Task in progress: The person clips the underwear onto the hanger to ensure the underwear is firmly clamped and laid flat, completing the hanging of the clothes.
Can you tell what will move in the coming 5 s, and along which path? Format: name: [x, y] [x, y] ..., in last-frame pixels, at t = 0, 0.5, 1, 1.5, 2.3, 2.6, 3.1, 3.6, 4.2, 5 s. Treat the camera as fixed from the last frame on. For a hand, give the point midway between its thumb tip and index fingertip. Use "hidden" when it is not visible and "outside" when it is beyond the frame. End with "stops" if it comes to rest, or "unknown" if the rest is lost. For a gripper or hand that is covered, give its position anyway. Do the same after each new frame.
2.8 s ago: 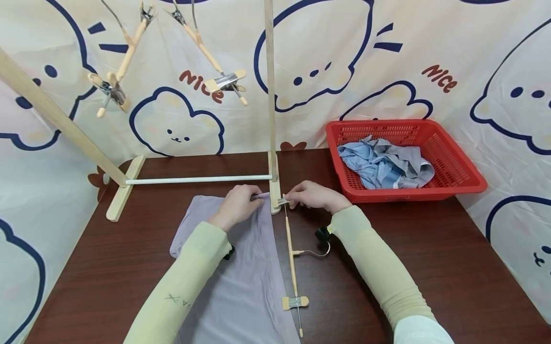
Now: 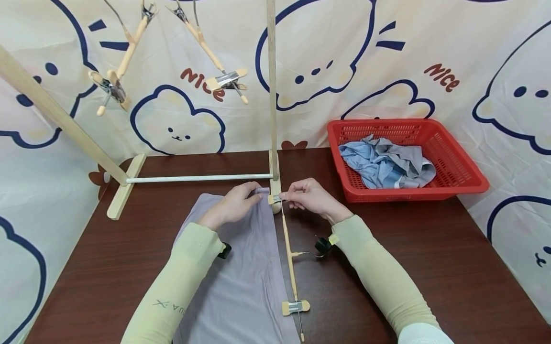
wooden clip hanger: [289, 254] [288, 254] [287, 252] [287, 247] [289, 241] stops
left hand: [258, 196] [258, 196] [259, 191] [252, 187] [249, 197] [250, 199] [251, 206] [249, 227] [256, 237] [260, 246]
right hand: [279, 200] [277, 199] [275, 198] [277, 195] [281, 185] [281, 189] [288, 202] [292, 222] [297, 249] [296, 277]

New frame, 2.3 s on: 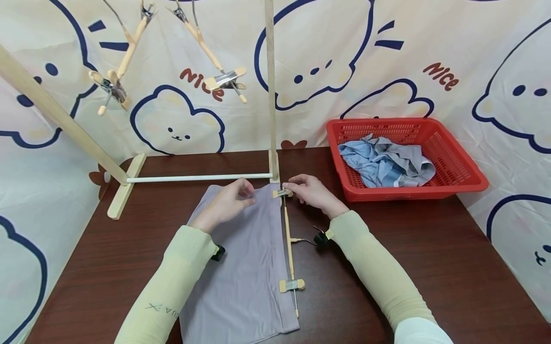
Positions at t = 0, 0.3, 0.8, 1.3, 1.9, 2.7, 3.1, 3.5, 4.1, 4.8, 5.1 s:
left hand: [248, 197] [250, 199] [251, 206] [249, 227] [256, 237] [260, 245] [267, 277] [273, 327] [274, 332] [274, 317] [265, 314]
right hand: [281, 184] [281, 189] [287, 202] [292, 221] [296, 248] [296, 276] [296, 281] [299, 288] stops

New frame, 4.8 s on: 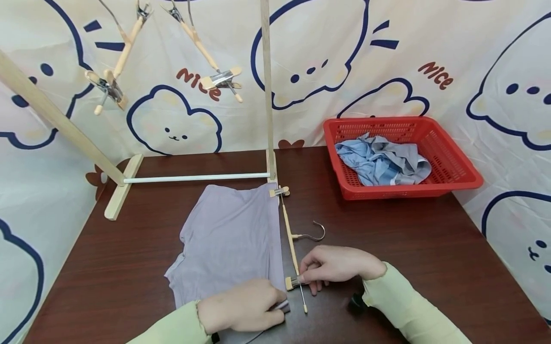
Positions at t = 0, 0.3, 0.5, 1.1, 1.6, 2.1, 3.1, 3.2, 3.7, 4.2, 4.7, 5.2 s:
lavender boxer briefs: [231, 251] [230, 251] [231, 251] [230, 248] [230, 245] [230, 246] [231, 246] [231, 246] [229, 245] [229, 245] [227, 239] [228, 239]
wooden clip hanger: [290, 237] [290, 239] [292, 238] [290, 228] [288, 224] [288, 223] [286, 223] [286, 223] [286, 226] stops
left hand: [273, 315] [264, 312] [261, 312] [262, 304] [268, 287] [266, 294] [276, 293] [279, 296] [282, 280] [281, 231] [288, 230] [287, 231]
right hand: [296, 283] [297, 284] [299, 289] [303, 280] [305, 264] [306, 263] [296, 263] [293, 263] [286, 256] [284, 257] [298, 258] [306, 237]

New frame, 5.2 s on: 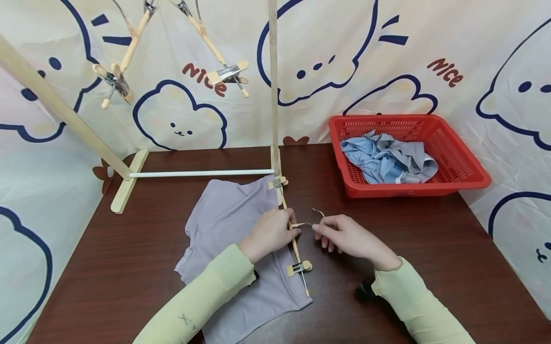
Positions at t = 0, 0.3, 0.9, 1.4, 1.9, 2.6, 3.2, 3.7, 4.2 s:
lavender boxer briefs: [232, 235] [231, 235] [245, 268] [238, 264] [229, 259] [227, 249] [211, 227] [188, 223] [162, 215]
wooden clip hanger: [290, 226] [287, 223] [272, 216] [258, 207] [242, 193] [218, 185] [194, 179] [162, 172] [125, 168]
left hand: [291, 228] [288, 224] [273, 212] [257, 202] [243, 193] [215, 182] [193, 174] [156, 166] [117, 160]
right hand: [310, 234] [315, 224] [300, 198] [288, 173] [283, 154] [274, 105] [265, 71] stops

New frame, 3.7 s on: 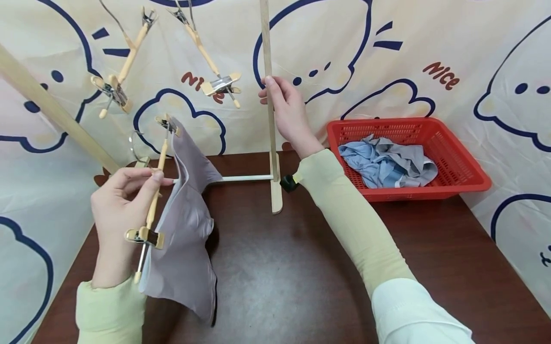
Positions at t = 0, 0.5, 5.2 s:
lavender boxer briefs: [185, 229] [161, 222] [84, 139]
wooden clip hanger: [159, 179] [124, 175] [41, 57]
left hand: [153, 173] [116, 168] [81, 128]

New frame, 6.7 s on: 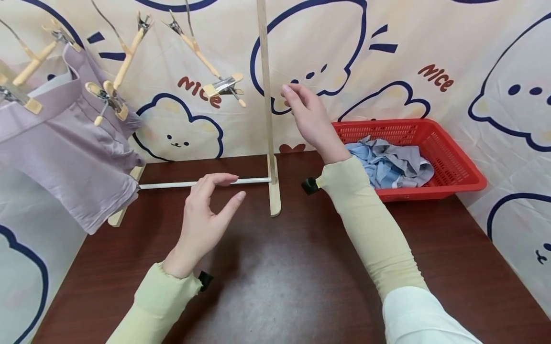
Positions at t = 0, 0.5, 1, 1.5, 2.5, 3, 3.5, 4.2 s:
left hand: [235, 187] [267, 193] [308, 200] [332, 204] [351, 193] stops
right hand: [277, 88] [307, 84] [335, 82] [363, 88] [383, 98] [380, 123] [376, 141] [382, 135]

